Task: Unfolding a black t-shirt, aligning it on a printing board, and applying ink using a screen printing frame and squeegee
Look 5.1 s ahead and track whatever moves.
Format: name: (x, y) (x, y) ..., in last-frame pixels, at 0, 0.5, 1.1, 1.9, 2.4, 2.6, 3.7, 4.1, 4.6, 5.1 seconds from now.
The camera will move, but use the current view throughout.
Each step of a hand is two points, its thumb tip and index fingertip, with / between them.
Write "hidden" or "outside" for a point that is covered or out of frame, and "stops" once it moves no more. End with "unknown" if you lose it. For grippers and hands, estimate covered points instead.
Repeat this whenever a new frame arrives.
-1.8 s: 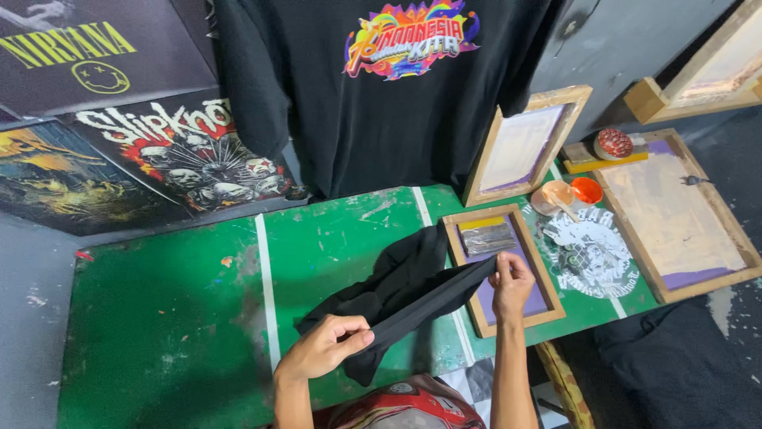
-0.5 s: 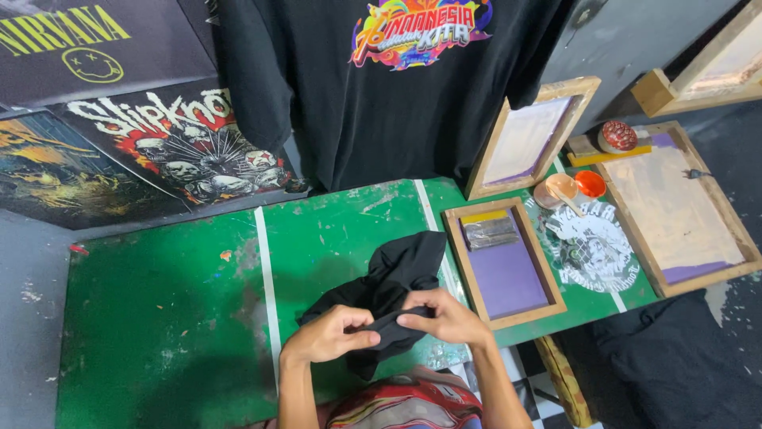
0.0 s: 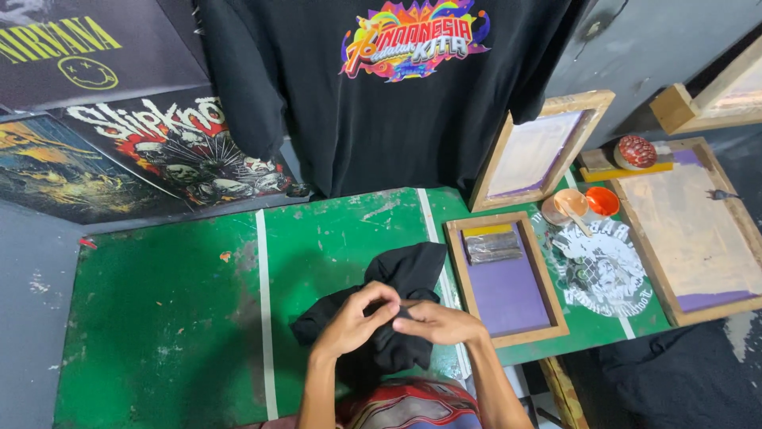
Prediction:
plain black t-shirt: (387, 298) (407, 285) (402, 291) (425, 297) (410, 299) (403, 302) (391, 286) (392, 280) (394, 288) (394, 293)
left hand: (397, 306)/(399, 305) (405, 289)/(396, 275) (420, 299)/(418, 289) (424, 332)/(418, 324) (368, 325)/(366, 307) (384, 340)/(367, 325) (363, 265)/(356, 270) (381, 283)/(371, 240) (399, 302)/(399, 286) (394, 320)/(384, 298)
right hand: (396, 324)/(421, 329) (456, 244)/(437, 239) (447, 274)/(442, 262) (546, 291)/(544, 284) (548, 275)/(547, 275) (507, 293)/(498, 287) (385, 275)/(385, 267) (390, 278)/(386, 275) (416, 291)/(420, 295) (416, 306)/(412, 297)

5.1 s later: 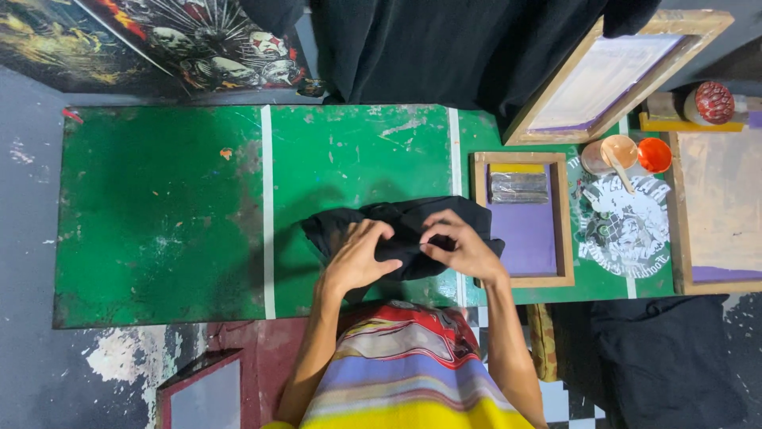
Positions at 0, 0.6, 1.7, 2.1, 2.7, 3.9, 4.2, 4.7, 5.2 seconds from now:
plain black t-shirt: (401, 236) (399, 249) (422, 253) (436, 254) (433, 254) (391, 232) (391, 236) (390, 242) (405, 256)
left hand: (397, 263)/(389, 239) (392, 285)/(394, 284) (428, 288)/(423, 279) (439, 281)/(438, 282) (447, 275)/(445, 250) (384, 254)/(389, 243) (392, 263)/(388, 258) (399, 256)/(390, 255) (394, 233)/(384, 241)
right hand: (423, 252)/(420, 243) (406, 279)/(408, 275) (432, 279)/(431, 277) (474, 273)/(473, 272) (441, 290)/(440, 283) (406, 242)/(425, 241) (407, 250)/(429, 236) (414, 265)/(409, 234) (426, 261)/(427, 258)

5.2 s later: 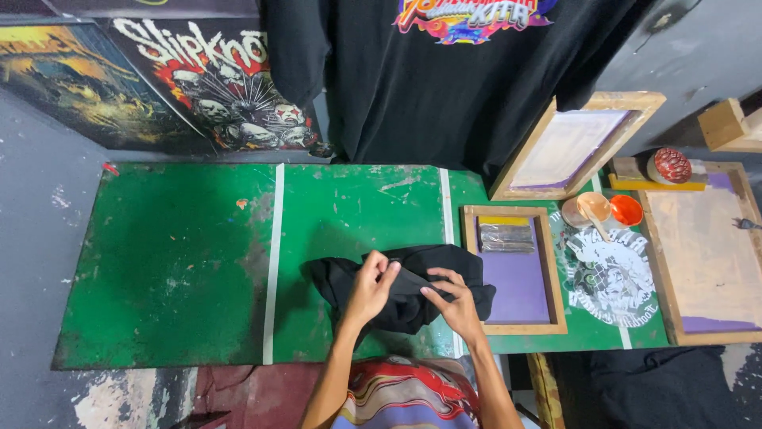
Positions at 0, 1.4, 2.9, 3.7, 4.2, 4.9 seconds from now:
plain black t-shirt: (402, 286) (428, 288) (397, 288) (395, 283) (397, 278) (417, 282)
left hand: (393, 264)/(383, 271) (427, 273)/(431, 265) (374, 273)/(364, 267) (362, 287)/(359, 275) (361, 272)/(360, 265) (384, 298)/(379, 300)
right hand: (421, 292)/(422, 289) (476, 262)/(472, 259) (400, 266)/(410, 276) (400, 288)/(407, 263) (448, 265)/(443, 274) (448, 295)/(445, 302)

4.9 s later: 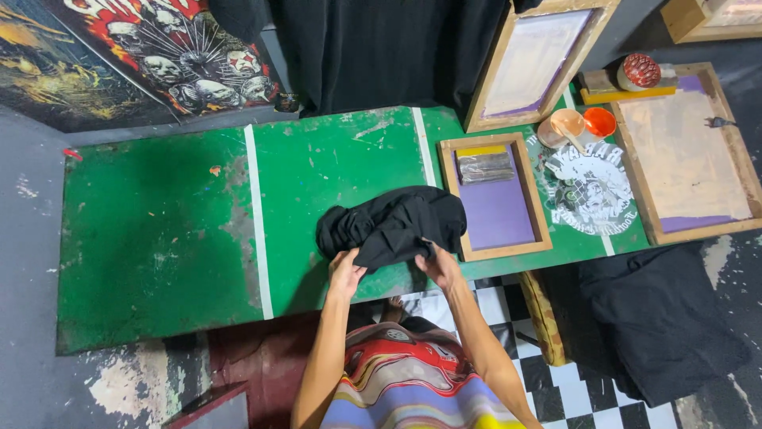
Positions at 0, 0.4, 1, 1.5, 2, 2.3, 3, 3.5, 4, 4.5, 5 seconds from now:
plain black t-shirt: (393, 229) (402, 230) (402, 231) (393, 229) (374, 232) (372, 231) (374, 252) (370, 283) (401, 277) (406, 250) (363, 233)
left hand: (361, 247)/(357, 250) (370, 270)/(357, 233) (384, 258)/(376, 229) (385, 244)/(381, 234) (329, 210)/(325, 202) (322, 213)/(315, 197) (348, 248)/(346, 241) (338, 262)/(338, 259) (369, 298)/(353, 272) (305, 259)/(309, 273) (288, 211)/(280, 206)
right hand: (424, 238)/(423, 245) (444, 261)/(437, 248) (428, 255)/(422, 256) (386, 244)/(393, 247) (371, 207)/(400, 223) (417, 217)/(428, 228) (386, 260)/(379, 249) (401, 269)/(407, 273) (461, 234)/(460, 226) (487, 211)/(481, 203) (463, 170)/(451, 165)

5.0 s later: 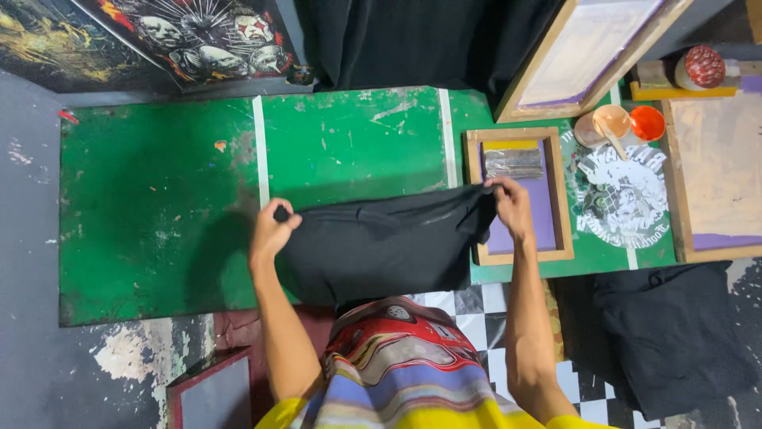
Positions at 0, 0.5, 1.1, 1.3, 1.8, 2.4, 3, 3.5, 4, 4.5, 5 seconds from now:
plain black t-shirt: (381, 248) (371, 198) (356, 192) (354, 190) (345, 195) (359, 178) (372, 184) (358, 175) (362, 186) stops
left hand: (300, 217)/(291, 211) (321, 187)/(320, 172) (296, 152)/(275, 138) (297, 182)/(284, 175) (302, 241)/(298, 243) (313, 255)/(317, 257) (327, 149)/(315, 136) (307, 133)/(293, 115) (300, 253)/(297, 256) (287, 260)/(285, 265) (347, 186)/(345, 180)
right hand: (496, 186)/(483, 180) (422, 166)/(430, 158) (392, 142)/(412, 113) (352, 124)/(361, 120) (304, 121)/(311, 112) (298, 73)/(304, 75) (387, 131)/(400, 117) (382, 122)/(399, 102) (429, 211)/(452, 200) (451, 244)/(463, 236) (425, 255)/(432, 259)

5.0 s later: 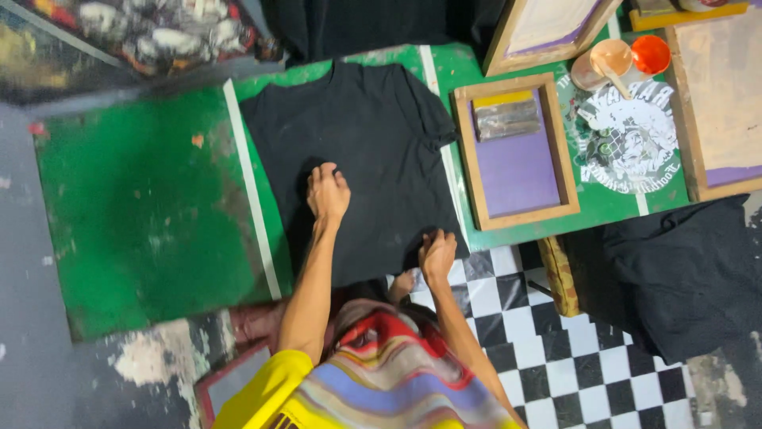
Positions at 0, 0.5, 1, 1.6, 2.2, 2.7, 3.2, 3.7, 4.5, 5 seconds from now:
plain black t-shirt: (355, 176) (352, 195) (335, 188) (348, 175) (357, 181) (356, 174) (352, 175) stops
left hand: (337, 174)/(334, 168) (363, 91)/(367, 65) (340, 38)/(338, 46) (318, 150)/(313, 134) (309, 247)/(292, 238) (318, 155)/(309, 136) (311, 136)/(301, 117) (344, 196)/(333, 170) (503, 162)/(498, 161) (504, 162)/(486, 157)
right hand: (425, 235)/(433, 238) (430, 241)/(433, 239) (407, 246)/(406, 257) (418, 211)/(433, 217) (430, 225)/(444, 215) (378, 156)/(389, 136) (369, 138)/(380, 115) (398, 191)/(406, 168) (595, 150)/(598, 142) (576, 151)/(585, 140)

